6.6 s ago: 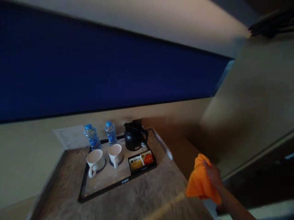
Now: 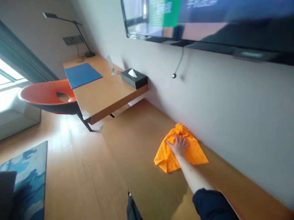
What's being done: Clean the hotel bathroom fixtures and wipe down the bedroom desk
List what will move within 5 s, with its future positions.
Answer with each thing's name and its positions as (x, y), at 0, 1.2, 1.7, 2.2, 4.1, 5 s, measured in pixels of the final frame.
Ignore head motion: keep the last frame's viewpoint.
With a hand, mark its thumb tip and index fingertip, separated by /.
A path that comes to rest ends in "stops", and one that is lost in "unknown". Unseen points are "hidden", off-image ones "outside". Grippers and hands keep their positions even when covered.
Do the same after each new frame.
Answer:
orange cleaning cloth: (180, 150) (107, 142) (52, 128) (88, 88) (93, 96) (95, 102)
black tissue box: (134, 78) (134, 78) (134, 78) (134, 78) (97, 78) (92, 75)
right hand: (167, 141)/(176, 135) (100, 136)/(108, 137) (63, 114)/(75, 115) (80, 85)/(84, 84) (94, 89)/(107, 93) (95, 100)/(98, 100)

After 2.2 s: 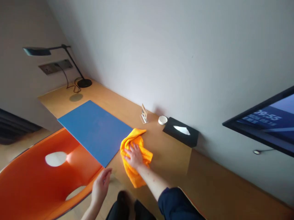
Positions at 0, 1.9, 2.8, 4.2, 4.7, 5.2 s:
orange cleaning cloth: (136, 157) (217, 213) (183, 196) (148, 115) (157, 133) (160, 131)
black tissue box: (181, 132) (161, 151) (158, 150) (165, 125) (165, 125) hidden
clear acrylic sign stand: (144, 114) (144, 114) (144, 114) (134, 105) (143, 111) (143, 111)
left hand: (109, 174)/(111, 172) (158, 156)/(163, 148) (161, 159)/(161, 159) (134, 93)/(136, 95) (158, 108)/(162, 110) (159, 116)/(159, 118)
right hand: (124, 156)/(124, 150) (222, 207)/(230, 202) (179, 190)/(176, 185) (142, 113)/(144, 112) (155, 135)/(152, 133) (155, 125)/(156, 121)

